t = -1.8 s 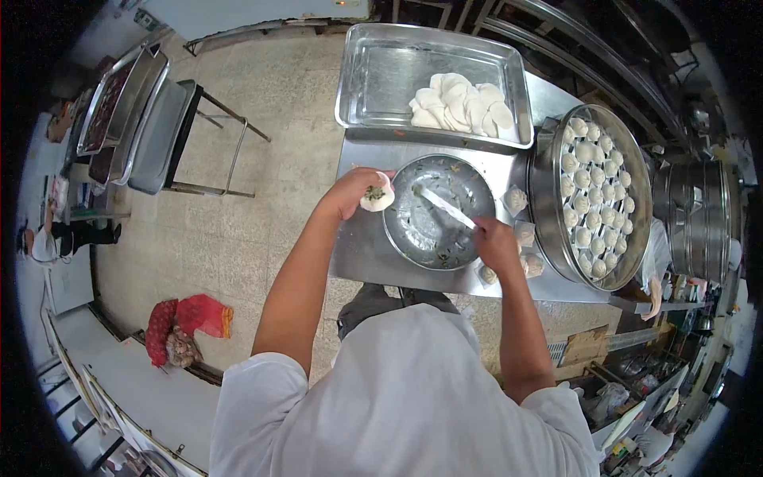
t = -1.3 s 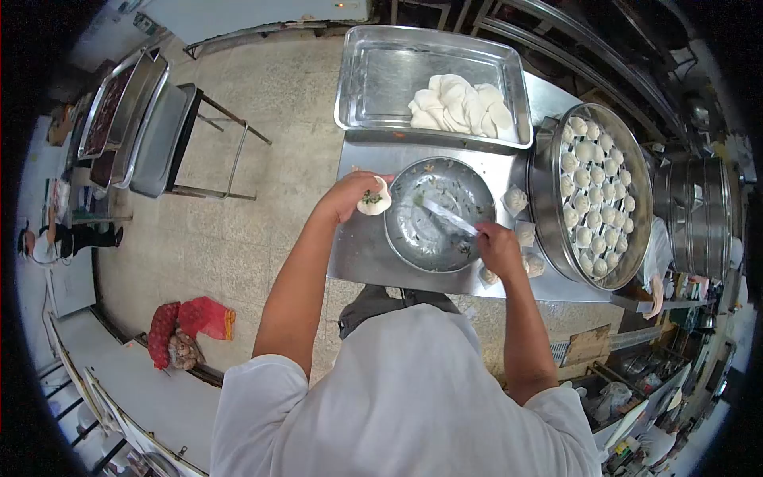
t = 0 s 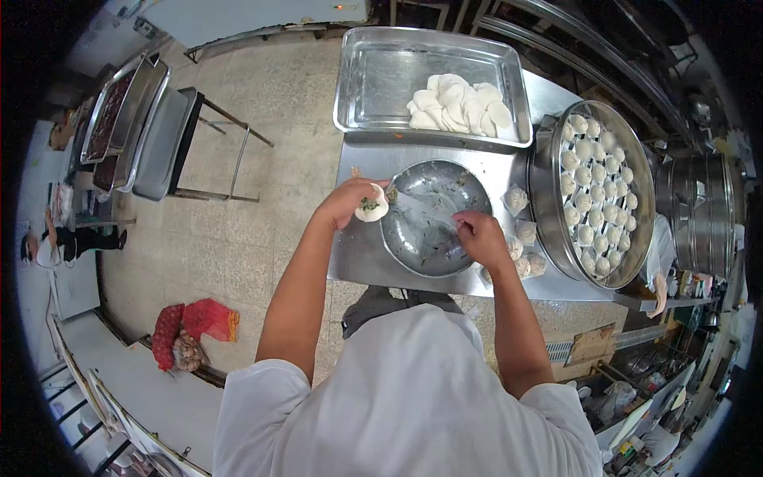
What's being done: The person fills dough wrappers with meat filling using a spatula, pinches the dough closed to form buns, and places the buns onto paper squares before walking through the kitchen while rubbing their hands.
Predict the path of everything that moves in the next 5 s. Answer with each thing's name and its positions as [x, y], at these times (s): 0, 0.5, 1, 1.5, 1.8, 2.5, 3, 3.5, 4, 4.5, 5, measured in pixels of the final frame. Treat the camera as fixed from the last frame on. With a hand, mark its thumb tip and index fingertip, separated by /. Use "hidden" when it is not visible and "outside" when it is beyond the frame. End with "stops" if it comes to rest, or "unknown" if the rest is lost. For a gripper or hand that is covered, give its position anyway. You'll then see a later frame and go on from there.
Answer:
dough wrapper with filling: [371, 204] [371, 206] [370, 202] [372, 197] [370, 193] [365, 205] [375, 193] [370, 206] [364, 214] [352, 196] [357, 205]
flat metal spatula: [429, 210] [434, 207] [451, 216] [467, 213] [439, 202] [447, 211] [437, 203] [429, 214] [441, 226] [451, 217] [445, 238]
left hand: [374, 192]/[387, 188] [375, 195]/[389, 188] [374, 194]/[386, 197] [376, 186]/[388, 185] [378, 184]/[387, 189] [369, 196]/[380, 199] [382, 186]/[393, 189] [375, 197]/[385, 199] [370, 204]/[380, 208] [350, 185]/[364, 179] [342, 192]/[361, 183]
right hand: [464, 226]/[459, 217] [467, 226]/[462, 217] [481, 228]/[478, 221] [494, 229]/[493, 223] [465, 221]/[463, 213] [476, 233]/[470, 225] [466, 225]/[464, 218] [463, 229]/[458, 223] [474, 237]/[470, 231] [477, 233]/[472, 226] [479, 252]/[474, 243]

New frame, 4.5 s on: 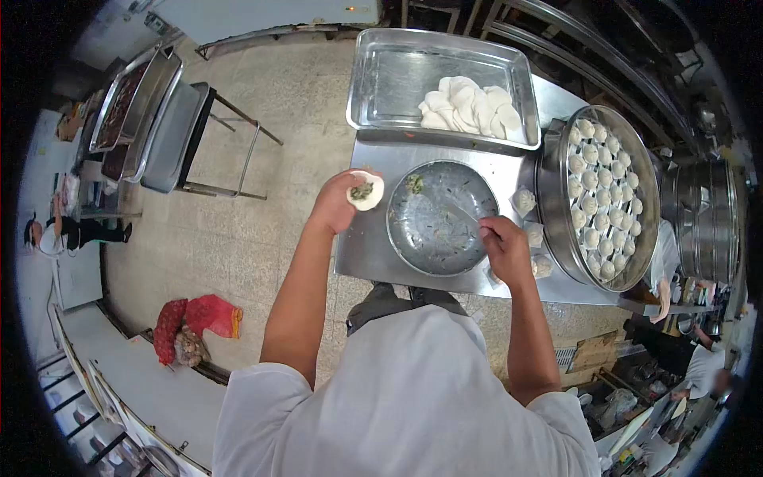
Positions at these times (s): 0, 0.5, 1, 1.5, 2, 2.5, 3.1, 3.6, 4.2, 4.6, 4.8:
dough wrapper with filling: [364, 191] [369, 200] [366, 219] [369, 250] [370, 245] [368, 235] [369, 225] [364, 240] [367, 224] [354, 222] [357, 246]
flat metal spatula: [461, 213] [455, 234] [481, 228] [493, 241] [439, 230] [452, 205] [431, 208] [441, 212] [429, 205] [494, 193] [508, 212]
left hand: [363, 180]/[376, 175] [355, 186]/[374, 178] [360, 202]/[380, 206] [367, 236]/[380, 238] [370, 235]/[382, 237] [367, 225]/[380, 226] [369, 214]/[381, 217] [363, 229]/[379, 222] [367, 213]/[381, 208] [350, 211]/[363, 211] [355, 236]/[367, 236]
right hand: [486, 230]/[482, 223] [488, 249]/[484, 240] [512, 253]/[507, 243] [527, 248]/[524, 248] [478, 238]/[472, 233] [487, 211]/[481, 205] [468, 211]/[462, 205] [478, 215]/[471, 210] [471, 215]/[464, 209] [536, 200]/[530, 196] [543, 207]/[542, 205]

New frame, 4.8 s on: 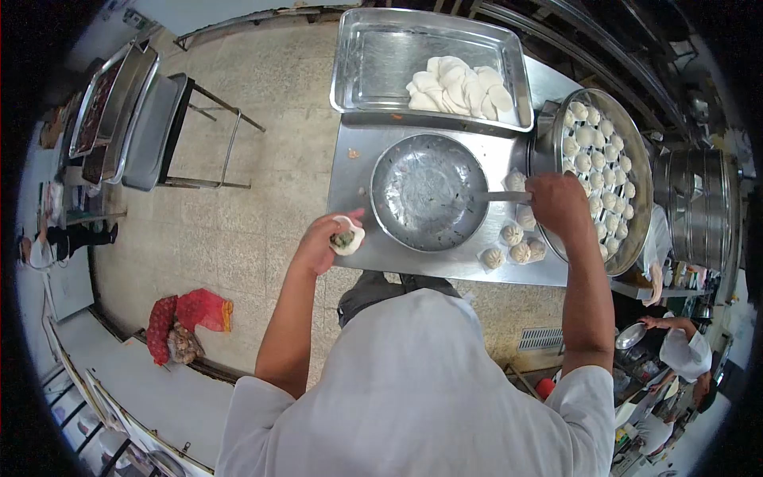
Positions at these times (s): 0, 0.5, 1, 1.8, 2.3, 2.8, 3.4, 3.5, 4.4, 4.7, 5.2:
dough wrapper with filling: [346, 236] [366, 251] [369, 246] [362, 235] [354, 221] [354, 208] [355, 183] [354, 181] [358, 177] [342, 183] [312, 184]
flat metal spatula: [503, 197] [455, 220] [433, 202] [436, 189] [458, 179] [444, 175] [443, 178] [443, 187] [429, 174] [420, 187] [448, 220]
left hand: [344, 226]/[356, 225] [365, 242]/[379, 236] [369, 236]/[380, 229] [363, 226]/[374, 218] [356, 214]/[369, 210] [353, 199]/[366, 196] [360, 172]/[372, 170] [359, 169]/[370, 169] [365, 164]/[374, 167] [333, 164]/[351, 165] [306, 174]/[315, 167]
right hand: [540, 192]/[538, 190] [494, 213]/[485, 211] [474, 194]/[465, 192] [477, 189]/[469, 183] [497, 186]/[491, 181] [480, 185]/[477, 179] [467, 193]/[466, 185] [476, 198]/[474, 191] [461, 188]/[461, 181] [455, 200]/[447, 189] [449, 231]/[452, 228]

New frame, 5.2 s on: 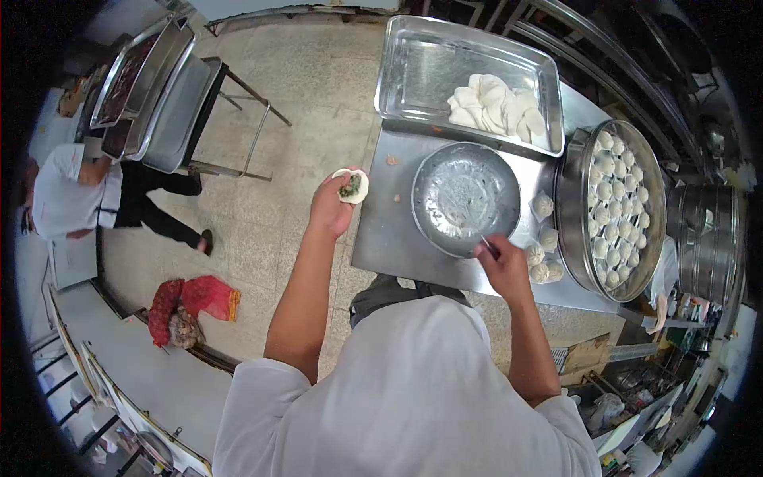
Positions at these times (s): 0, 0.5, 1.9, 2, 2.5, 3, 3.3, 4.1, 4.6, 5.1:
dough wrapper with filling: [351, 186] [357, 173] [381, 154] [394, 157] [386, 173] [386, 191] [372, 178] [401, 189] [417, 216] [421, 219]
flat metal spatula: [482, 236] [425, 224] [435, 176] [432, 179] [445, 208] [431, 221] [443, 208] [521, 232] [518, 229] [493, 197]
left hand: [345, 175]/[355, 169] [359, 165]/[364, 157] [371, 142]/[383, 136] [383, 144]/[396, 141] [382, 163]/[391, 155] [384, 182]/[392, 175] [360, 169]/[369, 159] [395, 176]/[400, 169] [416, 205]/[424, 197] [421, 206]/[429, 200]
right hand: [482, 247]/[484, 244] [443, 263]/[442, 262] [476, 216]/[469, 198] [475, 219]/[467, 201] [488, 240]/[481, 227] [460, 241]/[459, 233] [481, 239]/[478, 230] [526, 253]/[529, 250] [542, 247]/[541, 242] [524, 218]/[519, 211]

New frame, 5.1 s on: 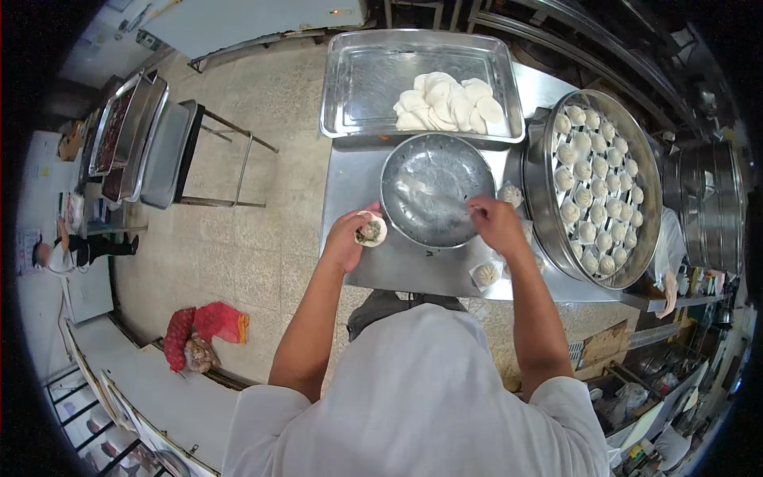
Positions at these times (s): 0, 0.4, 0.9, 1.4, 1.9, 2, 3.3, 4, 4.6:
dough wrapper with filling: [370, 229] [355, 210] [354, 207] [344, 245] [239, 294] [212, 307] [225, 440] [190, 422] [165, 406]
flat metal spatula: [439, 197] [422, 188] [465, 223] [480, 244] [357, 198] [279, 201] [159, 427] outside [138, 389]
nearly empty steel mixing bowl: [438, 191] [438, 191] [438, 191] [432, 189] [294, 222] [245, 232] [190, 446] outside outside
left hand: [367, 217]/[377, 209] [351, 199]/[362, 193] [339, 196]/[352, 187] [324, 233]/[341, 223] [225, 289]/[231, 282] [201, 305]/[204, 298] [227, 447]/[222, 440] unknown
right hand: [476, 212]/[471, 207] [460, 208]/[457, 203] [486, 246]/[489, 239] [480, 220]/[483, 223] [358, 244]/[366, 252] [293, 241]/[303, 246] [175, 429]/[174, 426] outside/[205, 476] [142, 384]/[144, 386]

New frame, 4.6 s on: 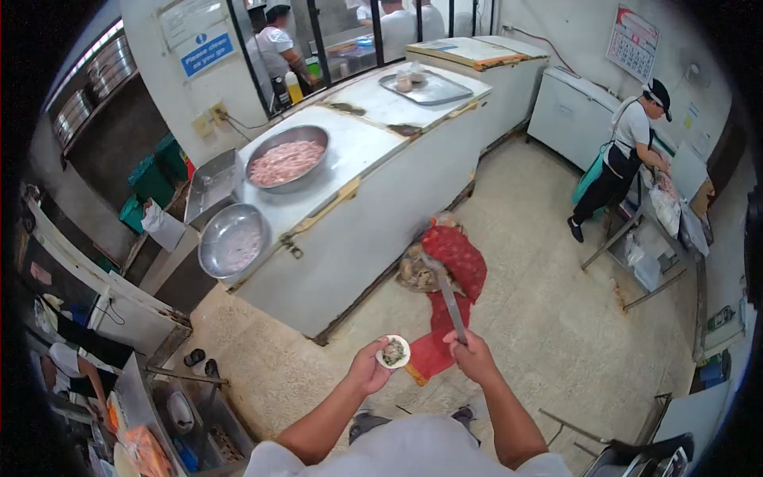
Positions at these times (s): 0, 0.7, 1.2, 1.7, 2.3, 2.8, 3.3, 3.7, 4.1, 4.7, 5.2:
dough wrapper with filling: [392, 352] [563, 282] [542, 179] [499, 134] [472, 102] [469, 92] [462, 97] [449, 101] [454, 96] [474, 85] [491, 62]
flat metal spatula: [451, 303] [595, 253] [565, 161] [500, 108] [431, 71] [400, 56] [444, 70] [455, 90] [466, 68] [471, 50] [501, 44]
shallow metal tray: [426, 87] [426, 87] [426, 87] [426, 87] [426, 87] [426, 87] [426, 87] [423, 94] [436, 87] [450, 72] [466, 59]
larger knotted plastic bag of filling: [414, 74] [414, 74] [414, 74] [414, 74] [414, 74] [418, 71] [425, 61] [422, 64] [427, 60] [435, 48] [447, 35]
small plastic bag of orange-pink meat: [403, 85] [403, 85] [403, 85] [403, 85] [403, 85] [403, 85] [403, 85] [400, 89] [411, 84] [426, 72] [443, 52]
left hand: [384, 340]/[396, 338] [558, 270]/[565, 272] [535, 170]/[542, 172] [491, 129]/[491, 129] [465, 99]/[464, 99] [465, 89]/[460, 91] [458, 93]/[452, 95] [443, 97]/[440, 99] [446, 90]/[444, 94] [465, 81]/[466, 83] [484, 59]/[486, 62]
right hand: [453, 345]/[448, 342] [598, 277]/[594, 279] [575, 175]/[572, 177] [514, 112]/[514, 114] [441, 75]/[436, 68] [411, 61]/[410, 63] [455, 72]/[459, 75] [467, 91]/[470, 94] [471, 80]/[470, 81] [475, 61]/[469, 57] [496, 55]/[491, 52]

